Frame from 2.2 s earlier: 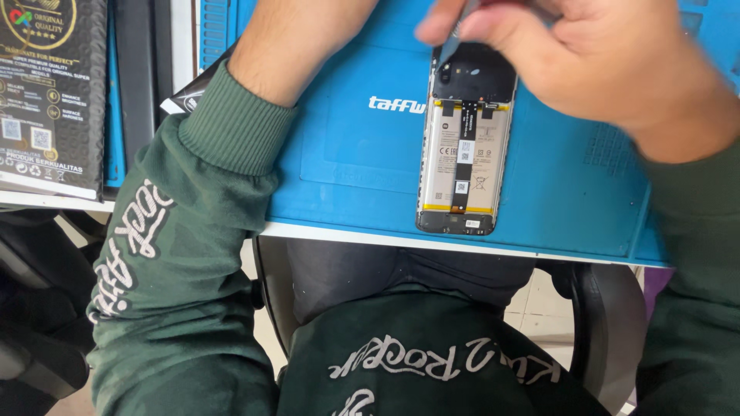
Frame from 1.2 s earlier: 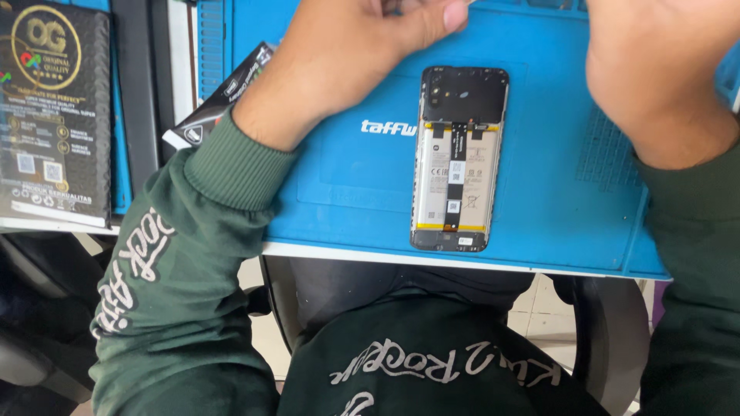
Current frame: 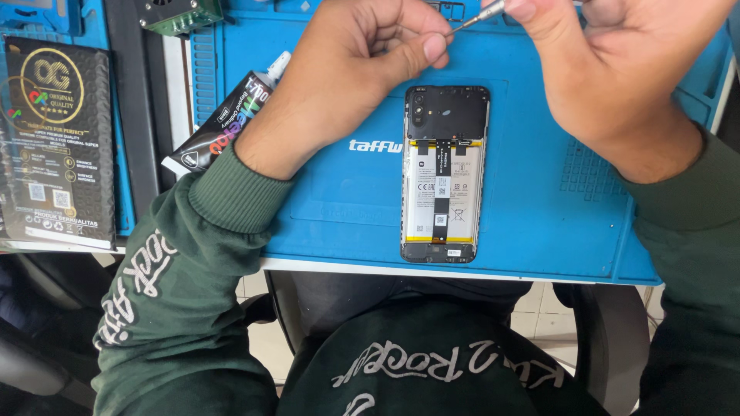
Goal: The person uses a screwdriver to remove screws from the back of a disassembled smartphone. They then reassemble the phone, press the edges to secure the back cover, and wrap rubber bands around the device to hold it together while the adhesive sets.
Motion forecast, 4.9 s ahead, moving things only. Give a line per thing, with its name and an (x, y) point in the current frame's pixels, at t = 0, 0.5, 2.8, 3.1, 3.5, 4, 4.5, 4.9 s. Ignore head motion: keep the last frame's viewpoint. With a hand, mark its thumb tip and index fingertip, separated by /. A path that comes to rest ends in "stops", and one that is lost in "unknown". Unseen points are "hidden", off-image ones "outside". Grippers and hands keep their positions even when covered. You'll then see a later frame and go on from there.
silver precision screwdriver with red cap: (493, 10) (512, 11) hidden hidden hidden hidden hidden hidden
left hand: (435, 48)/(443, 37) (427, 72)/(446, 66) (378, 14)/(399, 14) (412, 28)/(403, 8) (426, 17)/(423, 10) (422, 6)/(434, 23) (425, 7)/(435, 31) outside/(422, 30)
right hand: (535, 11)/(542, 16) (504, 39)/(509, 41) unknown

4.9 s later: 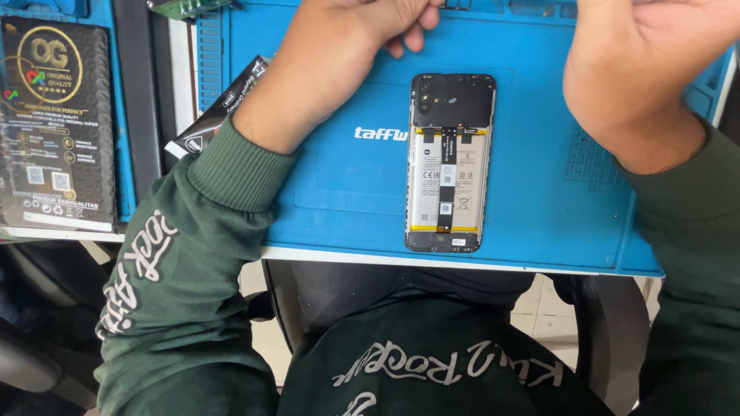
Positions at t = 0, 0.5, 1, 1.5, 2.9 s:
silver precision screwdriver with red cap: hidden hidden (512, 9) (542, 35) (536, 28)
left hand: outside/(428, 24) outside/(435, 22) (418, 18)/(447, 22) outside/(407, 29) (401, 75)/(434, 54)
right hand: outside/(608, 24) outside/(598, 16) (559, 10)/outside (505, 61)/outside (515, 59)/(540, 3)

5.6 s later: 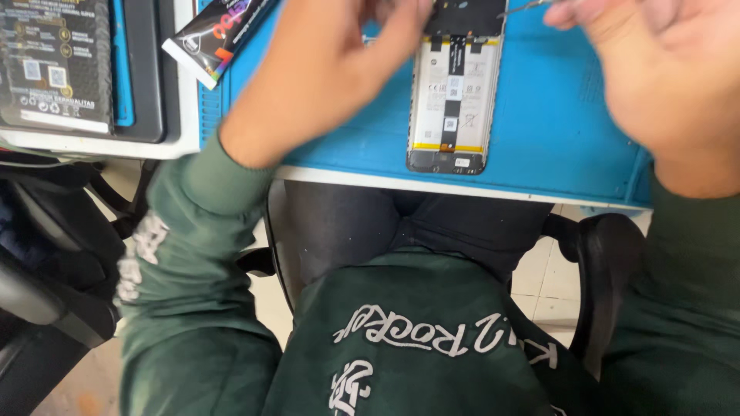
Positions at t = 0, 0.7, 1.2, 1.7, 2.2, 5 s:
silver precision screwdriver with red cap: (543, 3) (576, 94) (555, 117) (568, 114) (537, 121) (652, 48)
right hand: outside (509, 122)/(718, 23) (496, 135)/(630, 86) (502, 131)/(655, 99) (483, 138)/(598, 86) (709, 76)/(648, 60)

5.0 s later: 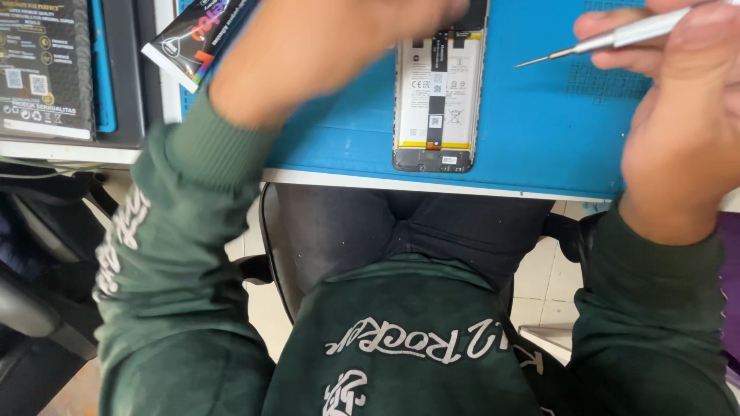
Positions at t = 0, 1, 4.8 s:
silver precision screwdriver with red cap: (642, 31) (614, 67) hidden
left hand: (418, 25)/(421, 9) (460, 90)/(456, 56) outside
right hand: (699, 56)/(638, 45) (583, 94)/(624, 41) (463, 168)/(444, 149)

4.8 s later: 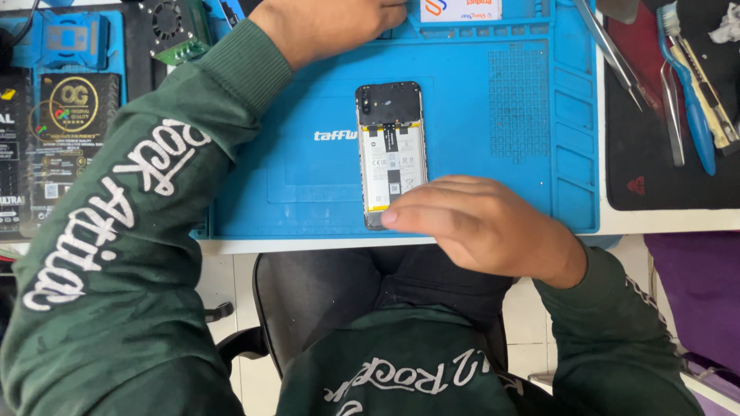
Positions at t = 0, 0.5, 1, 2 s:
silver precision screwdriver with red cap: hidden (531, 129) (576, 91) (512, 166)
right hand: (419, 225)/(395, 214) (519, 138)/(565, 87) (576, 108)/(666, 34) (479, 169)/(582, 157)

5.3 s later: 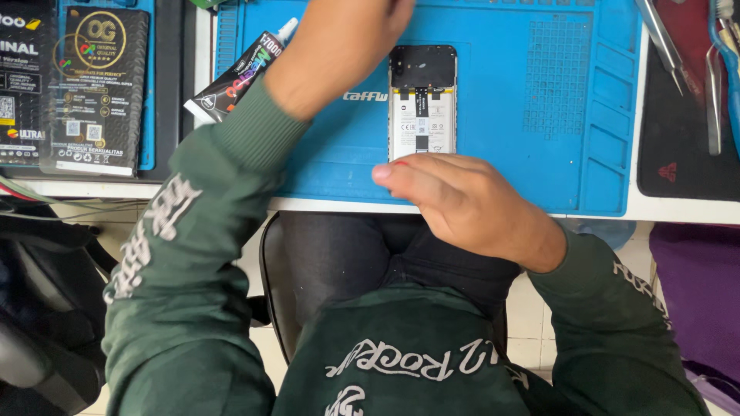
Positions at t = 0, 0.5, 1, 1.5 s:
silver precision screwdriver with red cap: hidden (559, 111) (548, 129) (546, 137)
left hand: (401, 7)/(398, 3) (418, 154)/(413, 127) (427, 159)/(407, 135) (426, 166)/(407, 142)
right hand: (401, 192)/(380, 171) (506, 132)/(677, 70) (498, 149)/(595, 107) (495, 147)/(573, 116)

